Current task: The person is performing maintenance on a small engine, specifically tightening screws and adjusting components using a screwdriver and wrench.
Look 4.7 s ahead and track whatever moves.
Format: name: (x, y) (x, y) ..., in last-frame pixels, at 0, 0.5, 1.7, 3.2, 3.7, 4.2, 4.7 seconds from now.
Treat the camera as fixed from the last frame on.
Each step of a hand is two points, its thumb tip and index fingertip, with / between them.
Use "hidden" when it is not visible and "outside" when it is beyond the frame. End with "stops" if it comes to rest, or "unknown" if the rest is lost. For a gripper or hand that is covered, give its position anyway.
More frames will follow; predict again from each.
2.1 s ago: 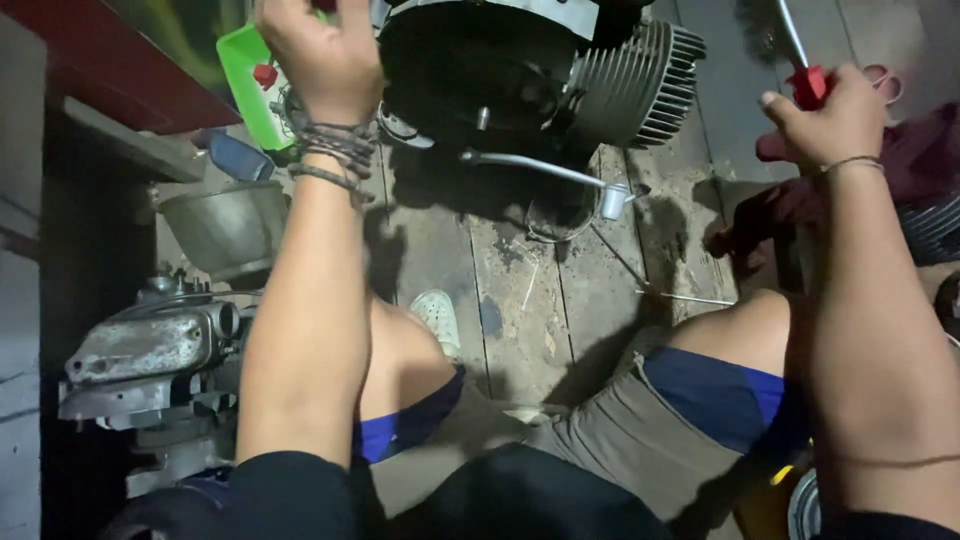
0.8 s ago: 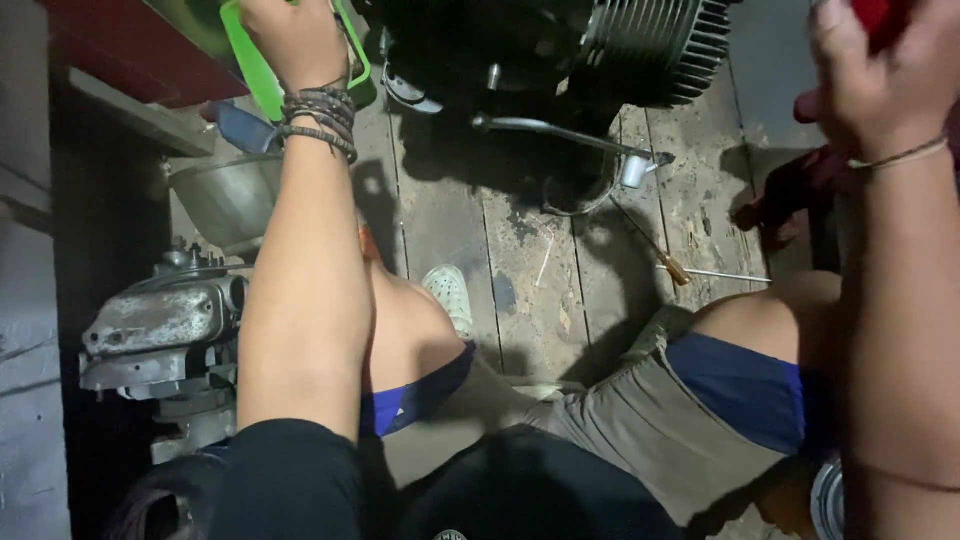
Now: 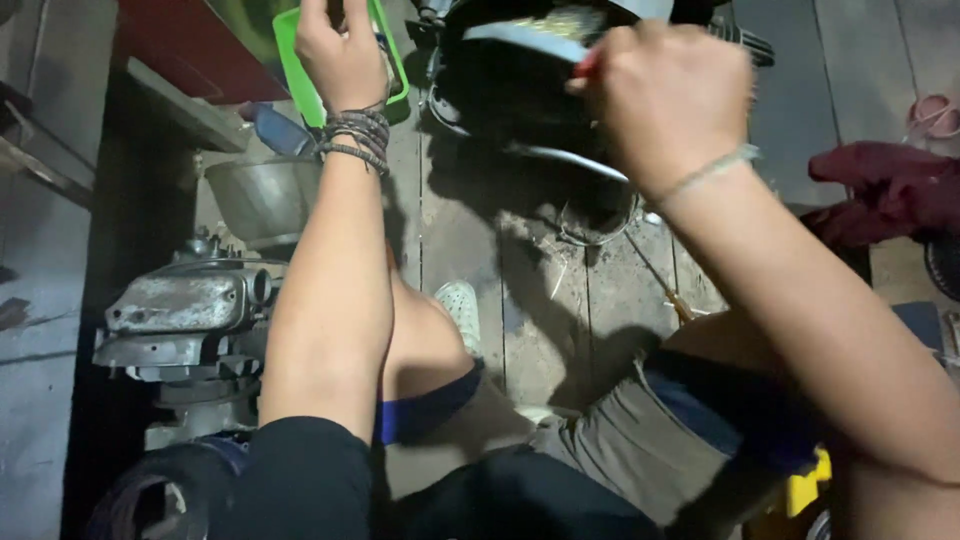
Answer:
wire brush with red handle: (567, 51) (546, 47) (544, 54) (601, 56) (548, 58) (556, 54) (609, 56)
left hand: outside/(355, 13) outside outside outside outside outside outside
right hand: (574, 69)/(616, 69) (552, 72)/(598, 61) (549, 75)/(592, 66) (625, 96)/(666, 65) (575, 91)/(601, 77) (572, 65)/(613, 81) (635, 76)/(673, 88)

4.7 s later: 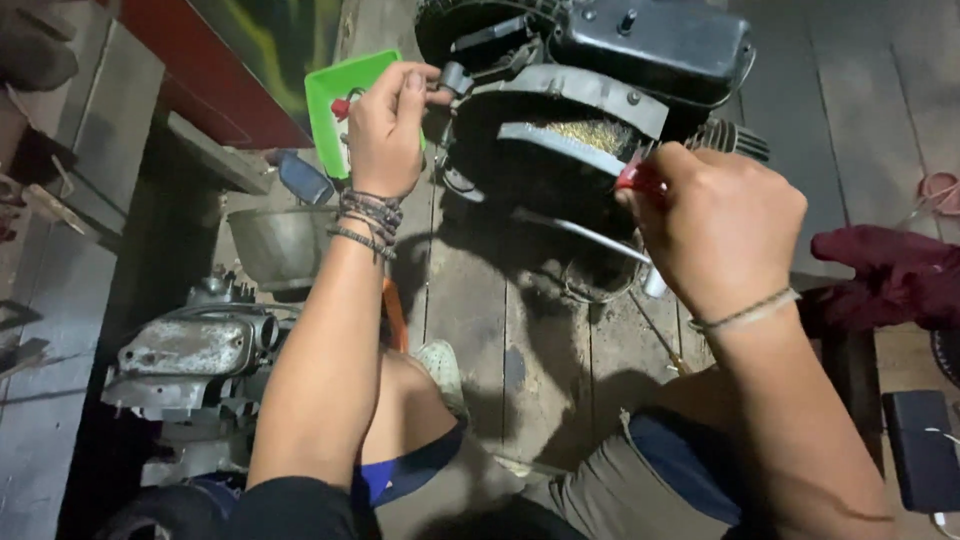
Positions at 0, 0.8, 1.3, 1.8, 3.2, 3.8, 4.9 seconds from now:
wire brush with red handle: (603, 160) (578, 164) (549, 155) (538, 216) (494, 227) (492, 248) (474, 227)
left hand: (414, 73)/(437, 77) (415, 77)/(436, 78) (373, 66)/(400, 69) (367, 59)/(396, 68) (392, 73)/(414, 82) (457, 127)/(453, 93) (371, 67)/(382, 60)
right hand: (626, 180)/(662, 194) (591, 184)/(615, 190) (582, 153)/(588, 162) (562, 236)/(579, 275) (498, 250)/(491, 260) (498, 276)/(493, 275) (481, 253)/(469, 265)

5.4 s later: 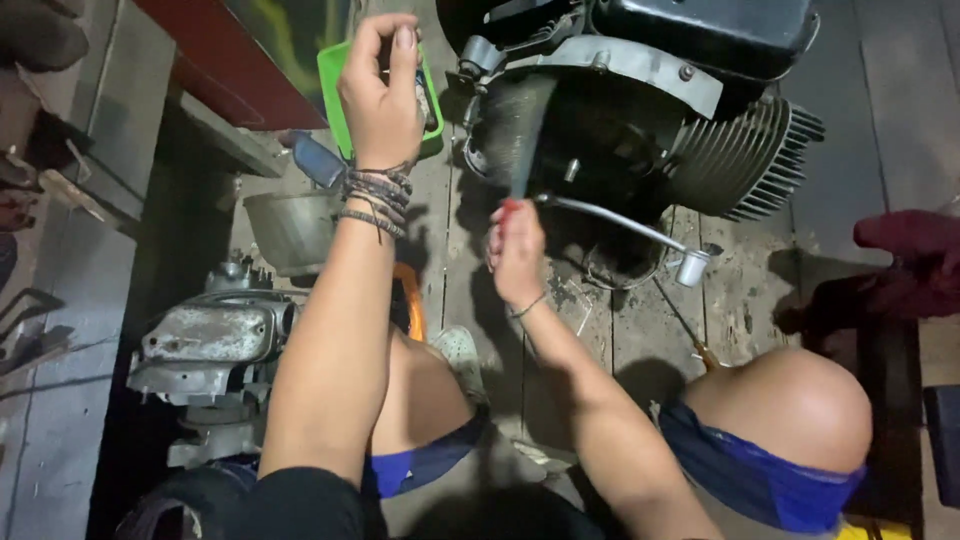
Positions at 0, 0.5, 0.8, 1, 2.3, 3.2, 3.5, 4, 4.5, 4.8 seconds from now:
wire brush with red handle: (519, 183) (507, 206) (521, 175) (510, 209) (512, 193) (522, 194) (523, 185) (518, 191) (524, 183) (527, 183)
left hand: (402, 32)/(416, 30) (419, 34)/(432, 25) (425, 36)/(437, 28) (426, 35)/(438, 28) (449, 48)/(458, 50) (417, 74)/(453, 87) (432, 92)/(463, 113) (439, 100)/(468, 122) (436, 100)/(463, 122) (447, 104)/(471, 127)
right hand: (516, 211)/(496, 222) (511, 223)/(496, 245) (527, 213)/(501, 234) (518, 228)/(501, 251) (536, 210)/(491, 237) (534, 210)/(508, 235) (532, 204)/(506, 227) (532, 211)/(509, 239) (538, 202)/(510, 228) (540, 201)/(506, 228)

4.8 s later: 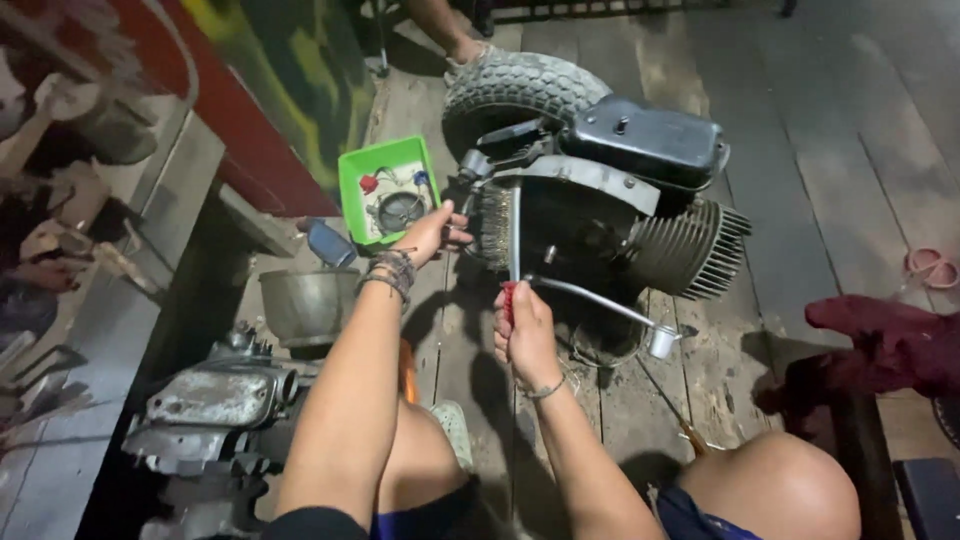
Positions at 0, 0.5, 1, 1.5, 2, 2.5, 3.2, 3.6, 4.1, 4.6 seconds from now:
wire brush with red handle: (514, 266) (505, 281) (514, 263) (509, 271) (518, 286) (512, 262) (528, 266) (566, 282) (507, 274) (524, 290)
left hand: (450, 200)/(469, 219) (459, 211)/(469, 223) (457, 216)/(468, 224) (456, 224)/(466, 224) (452, 229)/(465, 225) (455, 233)/(466, 228) (456, 227)/(464, 229) (461, 231)/(467, 230) stops
right hand: (525, 280)/(496, 303) (511, 296)/(496, 317) (523, 276)/(496, 301) (512, 290)/(506, 305) (522, 304)/(520, 318) (522, 278)/(500, 305) (547, 279)/(510, 305) (584, 306)/(538, 316) (510, 283)/(491, 307) (528, 305)/(536, 321)

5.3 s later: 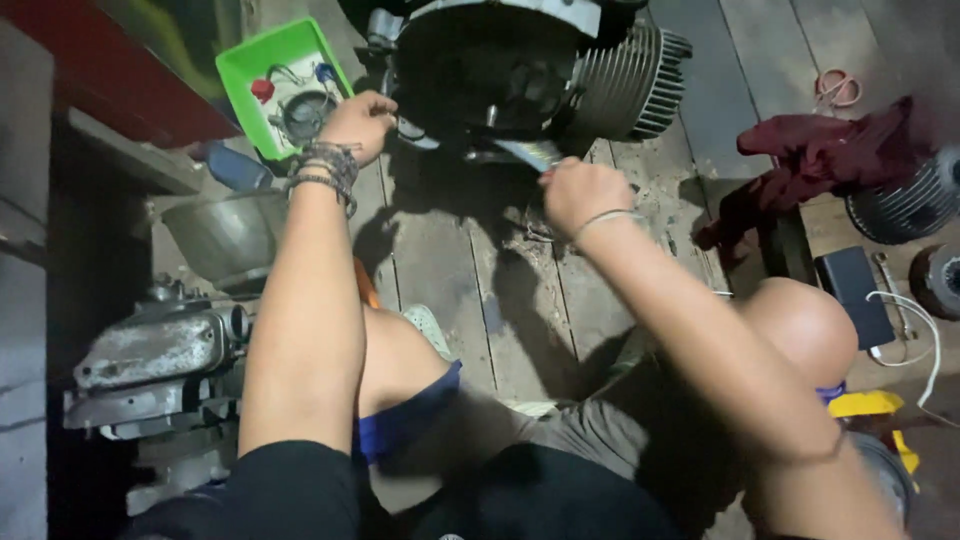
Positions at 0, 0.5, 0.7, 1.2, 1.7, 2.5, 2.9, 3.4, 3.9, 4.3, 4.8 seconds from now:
wire brush with red handle: (540, 162) (566, 164) (612, 186) (841, 89) hidden outside (794, 106) (705, 155) (678, 180) stops
screwdriver with amber handle: (629, 264) (629, 264) (629, 264) (629, 264) (629, 264) (629, 264) (629, 264) hidden hidden hidden (591, 307)
left hand: (386, 120)/(395, 110) (422, 141)/(420, 126) (440, 147)/(438, 145) (474, 144)/(467, 152) (517, 167)/(519, 167) (529, 193)/(525, 181) (561, 205)/(555, 192) (551, 210)/(542, 199) (547, 205)/(537, 196) (528, 211)/(514, 192) (549, 200)/(538, 201)
right hand: (563, 175)/(575, 187) (597, 179)/(619, 178) (609, 203)/(635, 209) (675, 187)/(714, 205) (722, 184)/(732, 186) (758, 178)/(768, 187) (712, 188)/(741, 197) (655, 225)/(673, 226) (626, 257)/(625, 258) (620, 274)/(617, 280) (605, 310)/(598, 305)

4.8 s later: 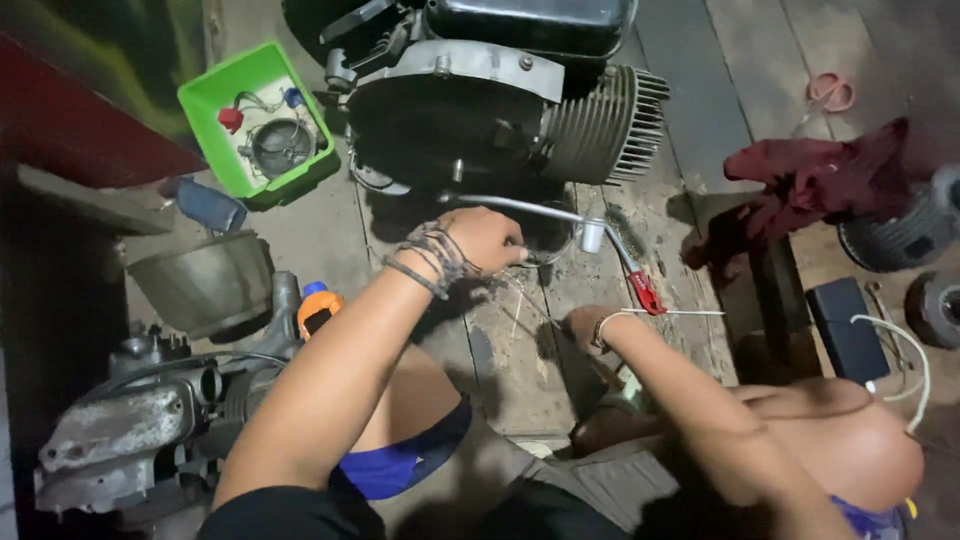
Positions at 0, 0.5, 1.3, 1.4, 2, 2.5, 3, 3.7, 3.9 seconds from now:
screwdriver with amber handle: (578, 342) (554, 256) (548, 266) (557, 258) (547, 244) (542, 239) (542, 229) (543, 205) (547, 225)
left hand: (526, 248)/(516, 246) (544, 230)/(547, 226) (553, 210)/(553, 236) (552, 202)/(548, 234) (530, 207)/(521, 238) (524, 212)/(527, 230) (519, 209)/(526, 219) (505, 200)/(516, 209) (504, 198)/(512, 202)
right hand: (592, 344)/(586, 336) (553, 254)/(553, 257) (542, 277)/(546, 272) (548, 270)/(555, 267) (520, 256)/(542, 240) (522, 241)/(532, 230) (517, 234)/(539, 229) (520, 206)/(547, 211) (526, 236)/(546, 237)

